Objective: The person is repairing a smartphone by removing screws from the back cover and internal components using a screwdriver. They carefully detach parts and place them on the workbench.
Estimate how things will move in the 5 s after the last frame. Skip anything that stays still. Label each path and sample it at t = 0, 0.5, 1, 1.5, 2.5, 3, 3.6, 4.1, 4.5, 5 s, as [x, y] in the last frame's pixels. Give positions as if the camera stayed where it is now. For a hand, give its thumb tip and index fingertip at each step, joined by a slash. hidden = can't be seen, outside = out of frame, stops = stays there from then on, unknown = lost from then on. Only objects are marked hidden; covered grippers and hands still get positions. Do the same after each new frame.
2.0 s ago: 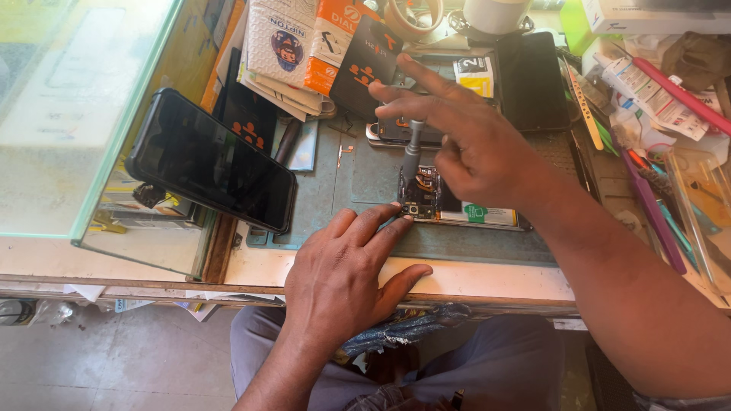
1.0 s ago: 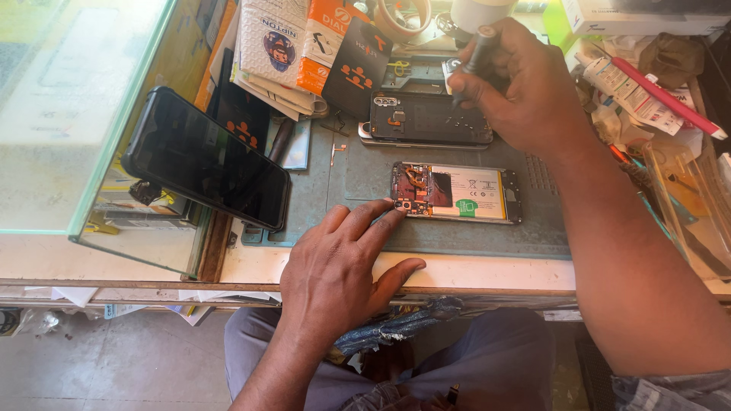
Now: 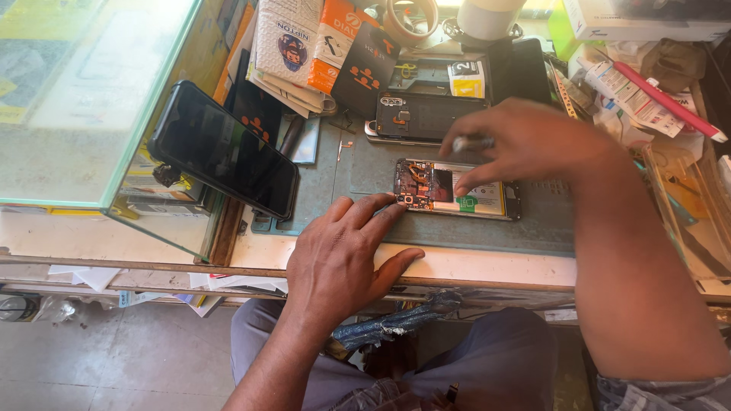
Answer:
gray precision screwdriver: [471, 145] [463, 157] [456, 149] [457, 145] [490, 92] [529, 63] [458, 89] [466, 82] [479, 84] [469, 113]
black motherboard cover: [426, 185] [420, 183] [423, 181] [430, 182] [455, 125] [479, 62] [408, 96] [406, 107] stops
right hand: [457, 194]/[446, 157] [441, 180]/[448, 176] [441, 171]/[448, 183] [440, 170]/[442, 178] [473, 110]/[456, 107] [510, 53]/[503, 56] [438, 95]/[437, 70] [445, 90]/[448, 72] [454, 87]/[454, 82] [439, 120]/[438, 116]

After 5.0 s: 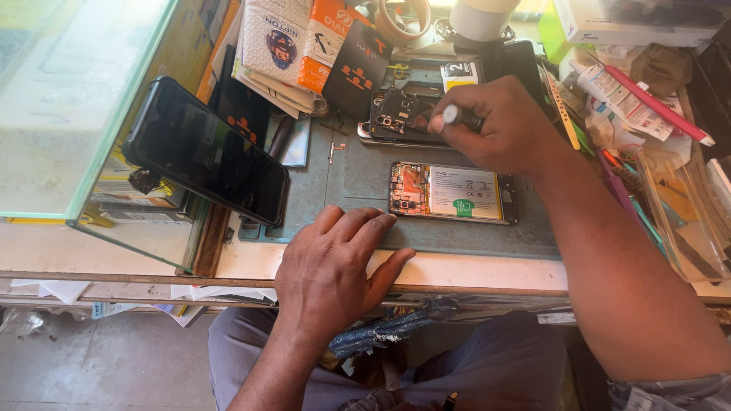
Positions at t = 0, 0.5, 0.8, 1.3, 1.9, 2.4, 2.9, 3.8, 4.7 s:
gray precision screwdriver: [466, 119] [449, 138] [454, 147] [445, 162] [427, 178] [427, 183] [477, 145] [490, 138] [542, 98]
left hand: [405, 255]/[385, 220] outside outside [429, 259]/[401, 183] [424, 250]/[401, 192] stops
right hand: [435, 126]/[434, 122] [440, 146]/[441, 139] [445, 158]/[445, 152] [439, 184]/[431, 162] [430, 191]/[428, 168] [428, 192]/[431, 169] [462, 159]/[461, 150] [472, 150]/[479, 144] [527, 114]/[544, 103]

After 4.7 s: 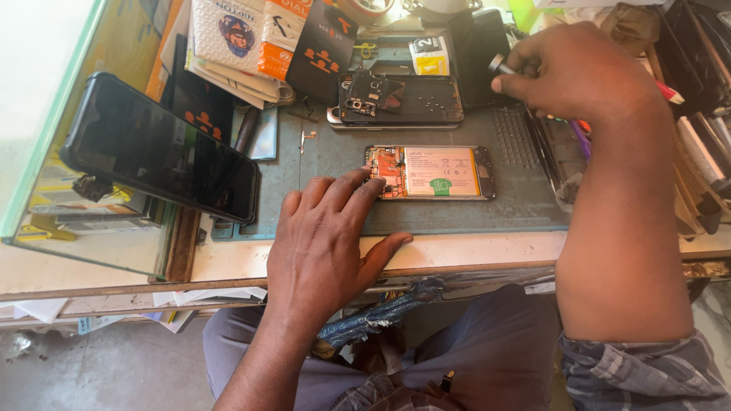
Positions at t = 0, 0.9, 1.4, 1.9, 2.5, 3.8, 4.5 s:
gray precision screwdriver: [512, 72] [506, 154] stops
tape-wrapped pry tool: hidden hidden hidden hidden [544, 30] [481, 169] [476, 213]
left hand: [405, 237]/[373, 180] [403, 235]/[376, 182] [395, 228]/[370, 179] [388, 230]/[366, 181] [389, 229]/[358, 159] [412, 205]/[406, 141] [414, 202]/[406, 135]
right hand: [500, 91]/[516, 79] [545, 88]/[551, 88] [635, 32]/[633, 40] [550, 71]/[567, 56] [558, 62]/[577, 55] [468, 197]/[468, 177] [462, 210]/[461, 191]

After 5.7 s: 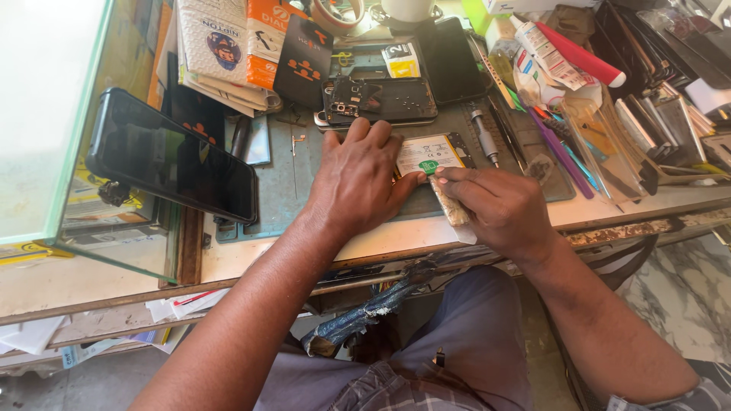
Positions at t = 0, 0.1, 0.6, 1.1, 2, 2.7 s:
tape-wrapped pry tool: [452, 207] [453, 207] [454, 209] [453, 209] [485, 173] [518, 160]
white phone battery with green sticker: [427, 155] [427, 155] [427, 155] [427, 155] [427, 153] [436, 133]
left hand: [415, 178]/[396, 152] [419, 178]/[397, 152] [417, 184]/[396, 140] [417, 185]/[395, 144] [419, 166]/[399, 149] [409, 155]/[391, 119]
right hand: [448, 195]/[442, 183] [450, 198]/[443, 185] [447, 198]/[447, 189] [445, 196]/[443, 186] [445, 162]/[456, 139] [468, 144]/[477, 129]

